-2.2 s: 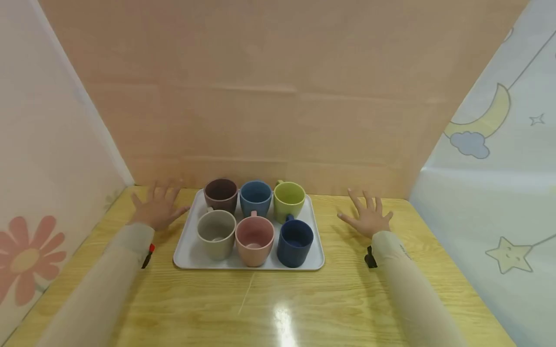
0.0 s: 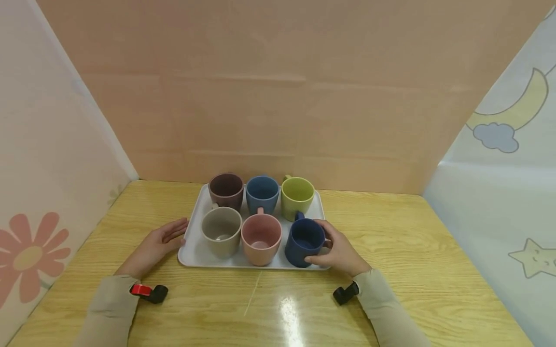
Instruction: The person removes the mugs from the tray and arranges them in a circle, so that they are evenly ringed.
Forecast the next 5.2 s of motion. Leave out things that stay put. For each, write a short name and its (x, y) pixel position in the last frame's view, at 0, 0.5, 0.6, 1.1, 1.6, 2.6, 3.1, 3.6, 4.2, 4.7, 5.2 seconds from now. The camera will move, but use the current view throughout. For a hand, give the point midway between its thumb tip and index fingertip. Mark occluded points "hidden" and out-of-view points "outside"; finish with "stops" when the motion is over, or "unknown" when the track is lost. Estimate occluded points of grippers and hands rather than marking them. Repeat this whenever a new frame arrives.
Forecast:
navy blue mug: (305, 242) (321, 237) (328, 234) (343, 221) (358, 204) (372, 197) (375, 199) (379, 197) stops
right hand: (311, 243) (328, 237) (335, 233) (353, 219) (369, 203) (385, 195) (389, 197) (400, 186) (348, 186) (311, 196) (305, 196)

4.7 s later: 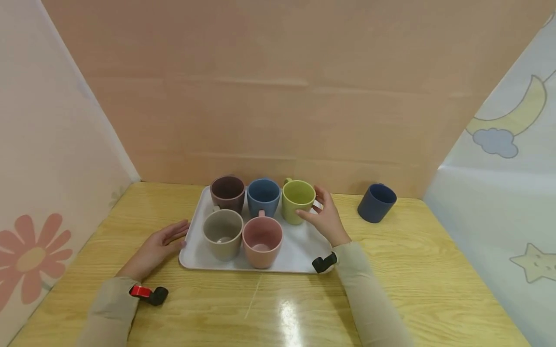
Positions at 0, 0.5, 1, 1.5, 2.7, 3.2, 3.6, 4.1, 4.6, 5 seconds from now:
lime green mug: (298, 201) (298, 202) (299, 201) (311, 197) (349, 201) (353, 202) (356, 205) (358, 206) (359, 201) (359, 201)
right hand: (311, 199) (306, 199) (306, 199) (319, 195) (357, 196) (361, 198) (365, 202) (363, 205) (371, 194) (347, 191)

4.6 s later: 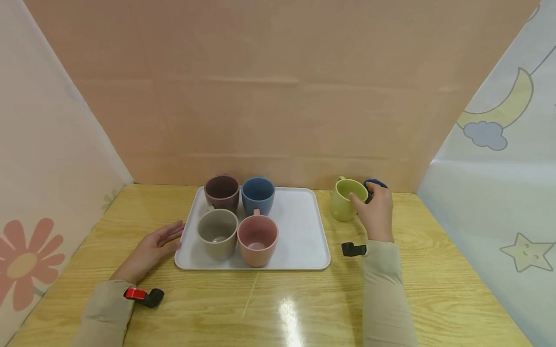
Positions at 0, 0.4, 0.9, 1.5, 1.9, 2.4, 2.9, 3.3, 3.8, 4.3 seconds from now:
steel blue mug: (257, 196) (257, 196) (257, 196) (257, 196) (258, 196) (260, 195) (268, 198) (283, 205) (306, 211) (350, 208)
right hand: (365, 189) (341, 188) (294, 198) (270, 193) (265, 193) (267, 193) (274, 195) (289, 201) (315, 207) (365, 204)

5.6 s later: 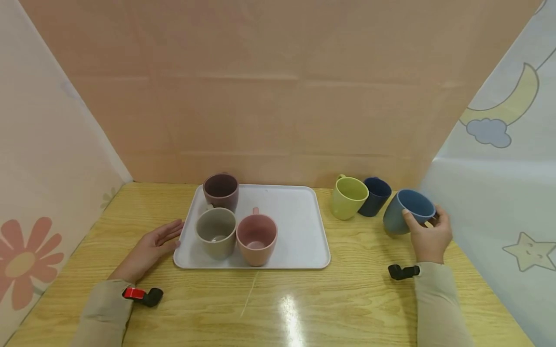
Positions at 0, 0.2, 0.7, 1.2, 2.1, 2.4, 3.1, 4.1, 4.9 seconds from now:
pink mug: (256, 240) (256, 240) (256, 240) (256, 240) (256, 240) (256, 240) (256, 240) (257, 240) (290, 239)
right hand: (426, 208) (422, 209) (419, 210) (419, 210) (423, 196) (385, 198) (288, 232) (261, 240) (296, 241)

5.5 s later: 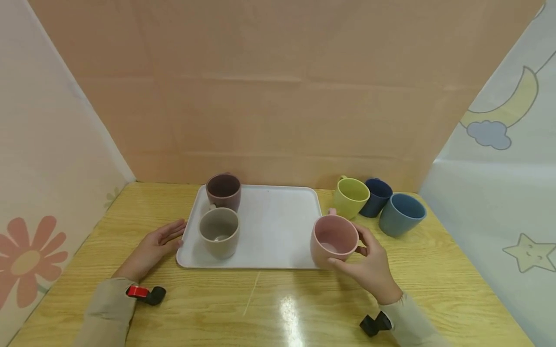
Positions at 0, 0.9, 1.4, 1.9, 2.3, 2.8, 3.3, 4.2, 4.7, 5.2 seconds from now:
pink mug: (334, 241) (400, 250) (416, 248) (416, 245) stops
right hand: (343, 242) (416, 250) (433, 249) (432, 245) (433, 245) (420, 232) (326, 229) (233, 233) (225, 232) (224, 234)

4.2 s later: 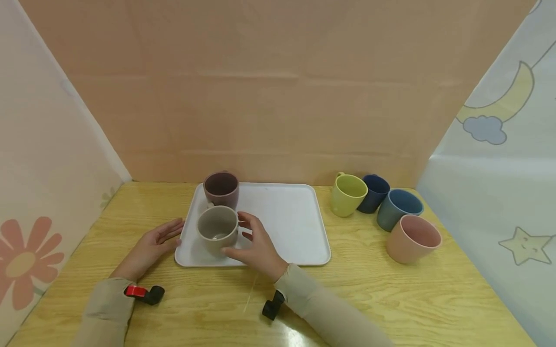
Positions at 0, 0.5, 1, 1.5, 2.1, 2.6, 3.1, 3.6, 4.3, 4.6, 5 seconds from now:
beige mug: (218, 230) (219, 230) (220, 231) (234, 231) (279, 225) (314, 218) (341, 216) (344, 218) stops
right hand: (232, 232) (223, 230) (223, 232) (238, 232) (285, 225) (327, 219) (353, 217) (358, 218) stops

